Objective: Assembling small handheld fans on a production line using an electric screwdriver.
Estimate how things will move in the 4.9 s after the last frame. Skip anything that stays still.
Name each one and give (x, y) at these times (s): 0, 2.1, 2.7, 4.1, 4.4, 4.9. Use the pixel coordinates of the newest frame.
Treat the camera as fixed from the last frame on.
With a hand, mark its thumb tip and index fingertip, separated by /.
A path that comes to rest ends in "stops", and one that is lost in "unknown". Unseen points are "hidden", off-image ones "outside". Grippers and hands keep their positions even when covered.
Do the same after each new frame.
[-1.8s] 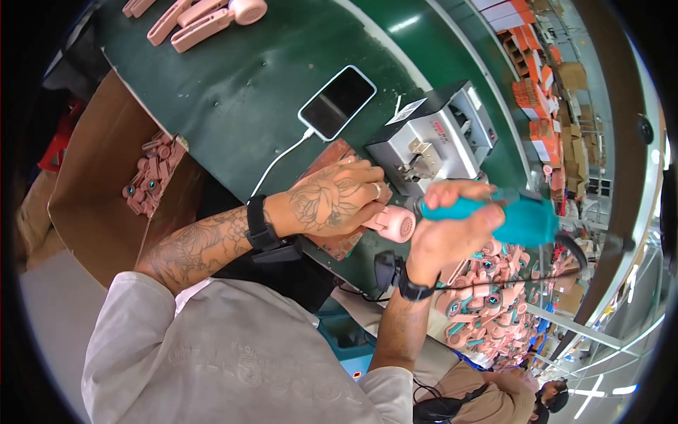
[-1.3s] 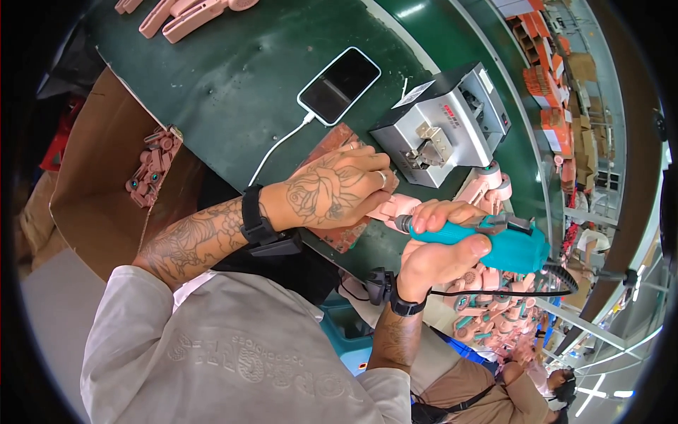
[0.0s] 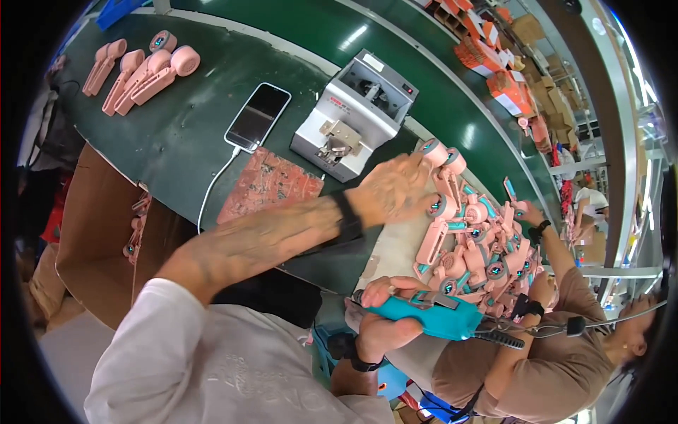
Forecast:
teal electric screwdriver: (426, 314) (407, 149) (387, 176) (389, 201) (382, 200) (408, 214)
pink handheld fan: (426, 161) (312, 210) (307, 211) (310, 212) (308, 209) (318, 218)
left hand: (430, 201)/(427, 166) (302, 206)/(305, 193) (303, 205)/(308, 189) (302, 207)/(309, 194) (300, 205)/(311, 187) (313, 210)/(314, 198)
right hand: (422, 318)/(396, 279) (403, 140)/(371, 141) (381, 172)/(354, 168) (396, 198)/(363, 192) (387, 199)/(354, 191) (461, 214)/(416, 187)

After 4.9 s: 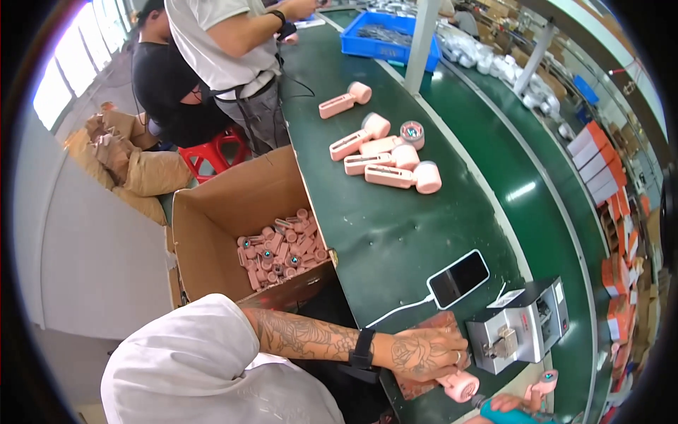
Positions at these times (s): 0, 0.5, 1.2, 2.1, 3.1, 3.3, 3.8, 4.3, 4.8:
teal electric screwdriver: (506, 414) hidden hidden (559, 352) (509, 407) (510, 416) outside (504, 408) hidden
pink handheld fan: (447, 381) (446, 378) (447, 377) (450, 377) (449, 376) (450, 376) (450, 331) (394, 178) (394, 178)
left hand: (449, 374)/(455, 364) (449, 373)/(449, 364) (447, 372)/(454, 363) (450, 371)/(454, 365) (449, 366)/(462, 358) (446, 375)/(465, 365) (428, 334)/(450, 328) (389, 196)/(401, 177) (348, 240)/(346, 220)
right hand: outside/(524, 398) outside/(515, 406) outside/(528, 417) (575, 347)/(543, 336) outside/(497, 391) outside/(493, 396) outside (516, 394)/(519, 397) (548, 332)/(552, 334)

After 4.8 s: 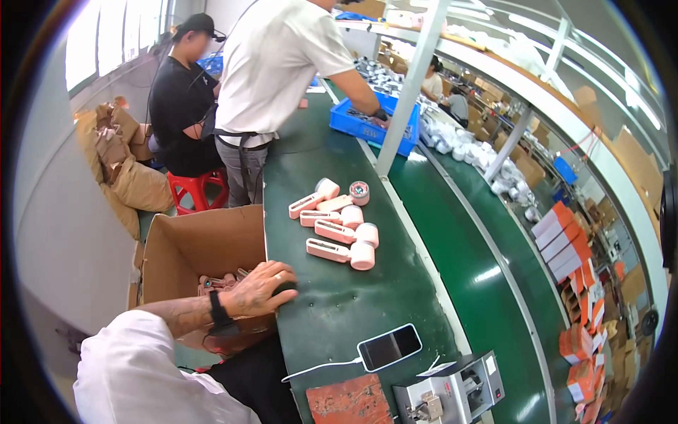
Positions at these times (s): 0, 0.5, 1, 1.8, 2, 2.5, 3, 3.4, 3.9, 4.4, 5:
pink handheld fan: (341, 253) (341, 253) (341, 253) (341, 253) (341, 253) (351, 251) (329, 180) stops
left hand: (293, 299)/(294, 281) (335, 260)/(342, 223) (338, 258)/(346, 224) (341, 257)/(346, 225) (341, 258)/(346, 225) (352, 286)/(365, 261) (349, 231)/(349, 207) (364, 255)/(363, 228) (363, 254)/(362, 229) (362, 250)/(362, 229) (391, 293)/(397, 282)
right hand: (485, 401)/(491, 403) (492, 401)/(497, 403) (478, 386)/(484, 387) (465, 386)/(473, 385) (462, 396)/(470, 394) (457, 409)/(466, 403) (452, 418)/(462, 410) (439, 416)/(448, 407) outside outside outside

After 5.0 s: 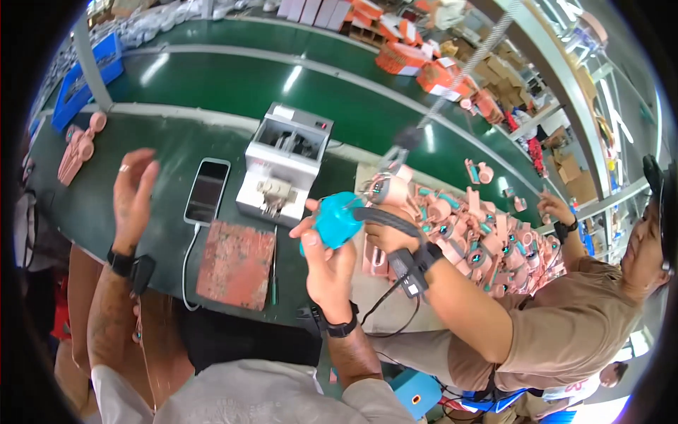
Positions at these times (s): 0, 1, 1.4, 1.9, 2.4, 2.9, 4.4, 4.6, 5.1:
teal electric screwdriver: (334, 223) (407, 323) (404, 310) (340, 309) (291, 262) (302, 155) (303, 164) (299, 161) (269, 239)
pink handheld fan: hidden (350, 227) (353, 234) (287, 260) (278, 263) (267, 264) stops
left hand: (153, 164)/(152, 152) (372, 255)/(340, 237) (352, 258)/(337, 242) (275, 278)/(276, 259) (273, 274)/(276, 256) (272, 264)/(271, 255) (270, 263)/(274, 247) (270, 261)/(268, 253) (267, 258)/(266, 251)
right hand: (306, 233)/(310, 208) (400, 327)/(403, 287) (393, 311)/(398, 277) (373, 306)/(370, 268) (406, 265)/(339, 240) (301, 142)/(293, 159) (307, 148)/(297, 168) (291, 149)/(289, 165) (319, 228)/(299, 229)

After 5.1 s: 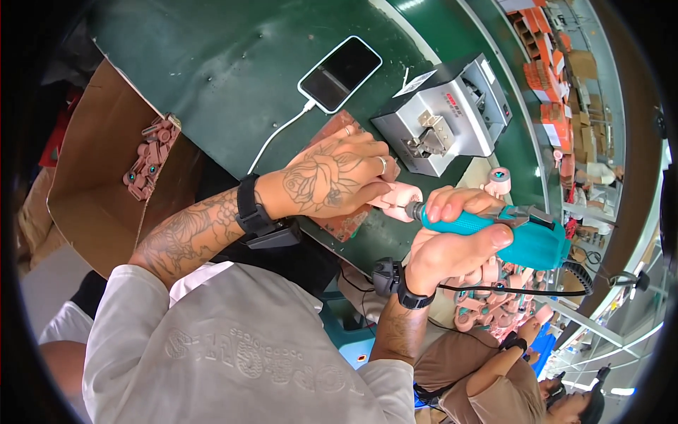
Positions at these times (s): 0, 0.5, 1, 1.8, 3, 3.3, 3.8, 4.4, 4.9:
teal electric screwdriver: (500, 233) (483, 230) (514, 347) (499, 346) (488, 166) stops
pink handheld fan: (381, 198) (380, 194) (286, 63) (127, 7) stops
pink handheld fan: hidden hidden hidden (464, 201) (344, 189) (361, 209) (356, 190) (352, 202) (346, 192)
pink fan handle cover: hidden hidden hidden hidden (410, 247) (403, 243) (380, 233) (356, 234) (350, 227)
left hand: (383, 191)/(384, 182) (379, 189)/(388, 177) (292, 80)/(287, 59) (463, 223)/(457, 206) (339, 207)/(357, 208) (361, 214)/(376, 215) (337, 183)/(367, 196) (360, 224)/(369, 210) (349, 204)/(366, 193)
right hand: (519, 241)/(468, 205) (460, 232)/(443, 209) (482, 374)/(488, 298) (464, 340)/(463, 291) (398, 255)/(419, 241) (417, 274)/(437, 256) (361, 237)/(398, 215) (346, 239)/(373, 220) (345, 251)/(343, 256)

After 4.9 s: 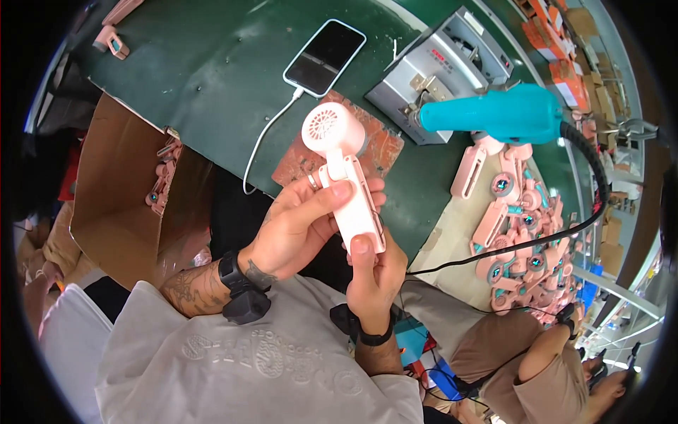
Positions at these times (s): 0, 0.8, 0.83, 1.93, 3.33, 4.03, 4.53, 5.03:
teal electric screwdriver: (494, 114) (494, 114) (492, 114) (553, 159) (499, 153) (509, 94) (502, 187) (490, 191)
pink handheld fan: (343, 172) (361, 169) (361, 169) (387, 177) (390, 178) (390, 172) (388, 178) (382, 178)
left hand: (344, 182)/(367, 170) (346, 191)/(356, 166) (347, 190)/(357, 167) (385, 170)/(388, 156) (389, 170)/(390, 155) (384, 169)/(392, 152) (384, 169)/(391, 154) (382, 176)/(383, 163)
right hand: (352, 235)/(354, 241) (490, 136)/(507, 120) (485, 123)/(505, 108) (569, 166)/(513, 136) (499, 147)/(455, 143) (518, 85)/(471, 93) (524, 189)/(468, 167) (487, 193)/(450, 173)

